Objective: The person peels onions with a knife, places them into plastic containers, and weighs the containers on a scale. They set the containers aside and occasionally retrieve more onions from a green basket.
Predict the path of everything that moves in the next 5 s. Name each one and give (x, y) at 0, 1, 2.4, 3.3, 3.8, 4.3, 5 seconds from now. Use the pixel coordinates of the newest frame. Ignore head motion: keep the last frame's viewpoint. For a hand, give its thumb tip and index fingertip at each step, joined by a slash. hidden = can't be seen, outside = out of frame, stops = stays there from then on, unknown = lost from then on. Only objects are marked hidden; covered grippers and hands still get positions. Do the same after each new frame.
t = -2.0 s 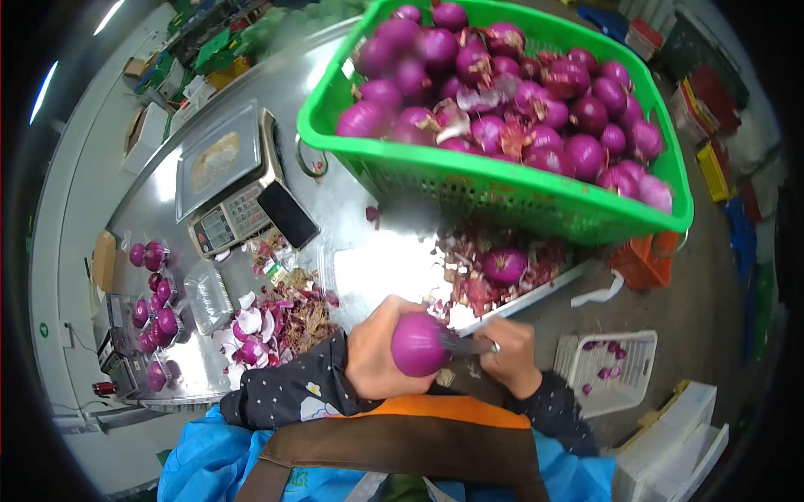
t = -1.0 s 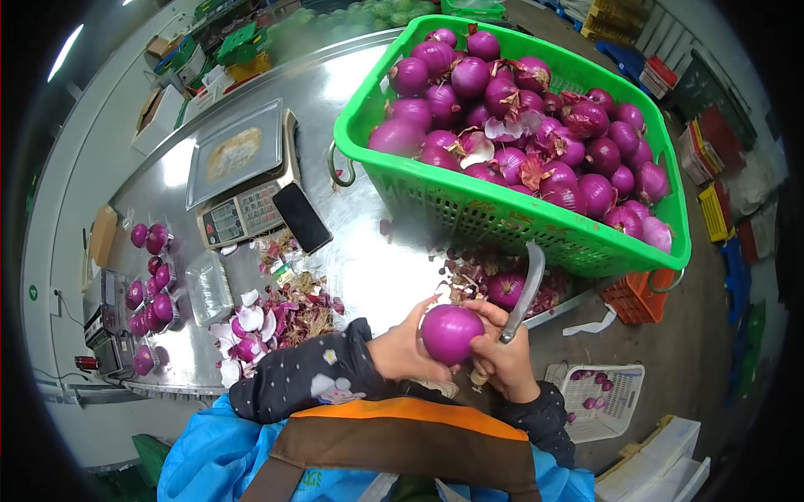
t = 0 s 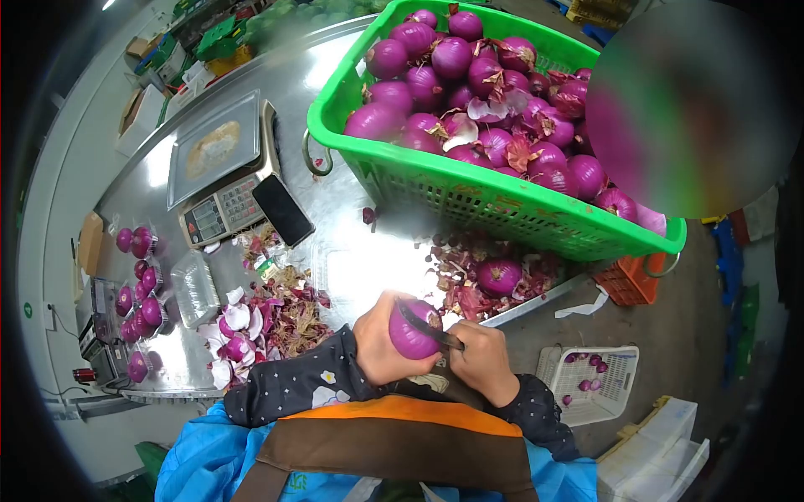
curved peeling knife: (437, 334) (578, 284) hidden (511, 308) (510, 347) (426, 354) (460, 331)
red onion: (415, 329) (329, 265) hidden (328, 264) stops
red onion: (646, 162) (646, 162) (647, 199) (415, 338) (394, 310) (408, 350) (399, 303)
left hand: (436, 356)/(418, 306) (344, 281)/(315, 241) (665, 240)/(677, 158) (419, 377)/(427, 311) (407, 336)/(387, 282) (414, 386)/(414, 333) (409, 320)/(376, 270)
right hand: (459, 340)/(456, 342) (533, 308)/(527, 300) (563, 322)/(560, 315) (454, 328)/(460, 327) (484, 332)/(479, 328) (444, 341)/(442, 340) (470, 336)/(456, 321)

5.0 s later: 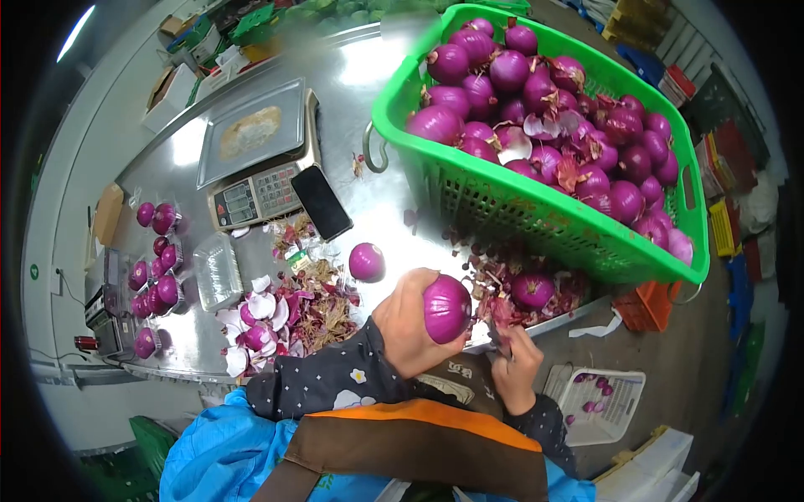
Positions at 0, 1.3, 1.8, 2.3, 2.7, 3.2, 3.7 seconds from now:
curved peeling knife: (499, 341) (476, 348) (530, 341) (550, 338) (502, 308) (434, 265) (438, 253)
red onion: (446, 309) (453, 332) (457, 349) (446, 338) (408, 270) (402, 273) (402, 273)
left hand: (459, 327)/(438, 275) (472, 358)/(450, 307) (474, 384)/(463, 319) (454, 377)/(453, 316) (419, 282)/(392, 245) (347, 282)/(339, 276) (331, 299)/(317, 288)
right hand: (508, 347)/(497, 331) (501, 356)/(494, 349) (519, 349)/(518, 340) (498, 356)/(507, 342) (495, 335)/(501, 321) (428, 289)/(431, 278) (424, 284)/(420, 264)

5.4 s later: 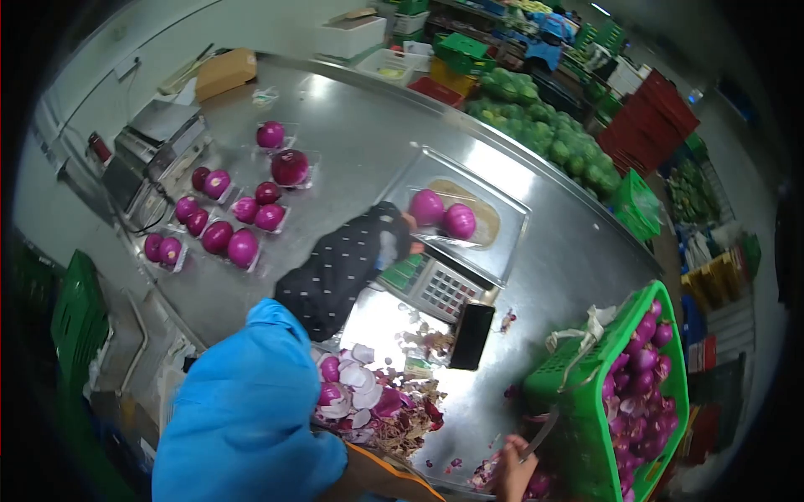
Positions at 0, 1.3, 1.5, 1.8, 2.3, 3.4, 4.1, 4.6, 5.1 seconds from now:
curved peeling knife: (536, 439) (411, 424) (410, 420) (398, 425) (404, 428) hidden outside outside outside
red onion: (426, 207) (201, 290) (195, 288) (200, 286) (202, 291) (191, 272) (191, 272) (191, 272) hidden
red onion: (459, 222) (217, 301) (215, 304) (219, 304) (211, 299) stops
clear plastic tray: (441, 222) (206, 297) (205, 299) (210, 300) (204, 296) (204, 296) (204, 296) (204, 296) hidden
clear plastic tray: (374, 329) (374, 329) (374, 329) (374, 329) (374, 329) (334, 297) (392, 386) (451, 457) hidden
left hand: (407, 243)/(410, 235) (196, 298)/(186, 270) (218, 315)/(210, 284) (222, 321)/(219, 288) (212, 325)/(206, 284) (316, 342)/(316, 335) (391, 423)/(403, 430) (486, 483)/(505, 470) (660, 456)/(674, 437)
right hand: (505, 447)/(505, 441) (393, 436)/(394, 431) (396, 434)/(397, 429) (387, 440)/(390, 435) (393, 444)/(394, 439) (402, 467)/(405, 457) outside/(554, 497) outside outside

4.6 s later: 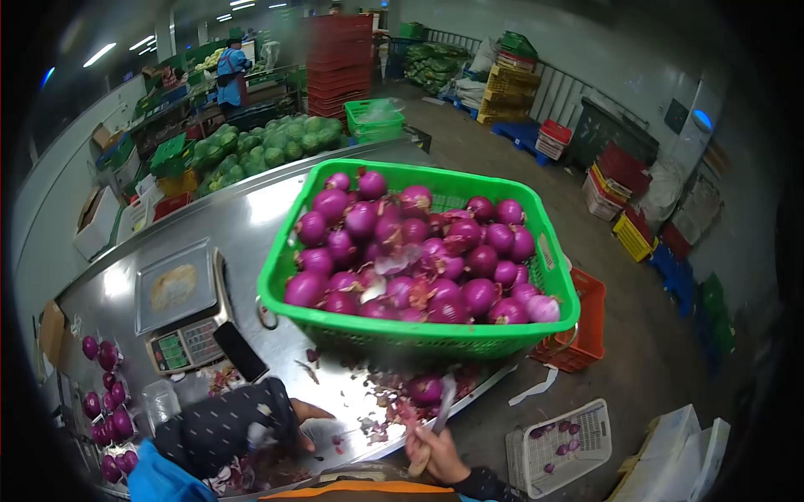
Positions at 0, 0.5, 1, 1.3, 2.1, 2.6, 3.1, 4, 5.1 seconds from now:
curved peeling knife: (440, 417) (497, 417) (521, 407) (494, 411) (519, 451) (534, 447) (514, 441) (476, 426) (458, 425)
clear plastic tray: (329, 439) hidden hidden hidden hidden (350, 424) stops
red onion with root tuft: hidden hidden (522, 313) (449, 405) (493, 449) (470, 229) (468, 233) (464, 240) (464, 240)
left hand: (314, 441)/(335, 417) (514, 246)/(505, 217) (532, 340)/(526, 286) (452, 425)/(446, 386) (495, 467)/(480, 438) (488, 273)/(494, 256) (492, 267)/(504, 244) (430, 459)/(423, 428) (426, 472)/(431, 446)
right hand: (413, 434)/(403, 437) (474, 435)/(464, 432) (492, 420)/(491, 407) (460, 422)/(472, 390) (489, 457)/(503, 438) (534, 438)/(531, 436) (500, 444)/(497, 442) (462, 426)/(460, 419) (450, 442)/(455, 437)

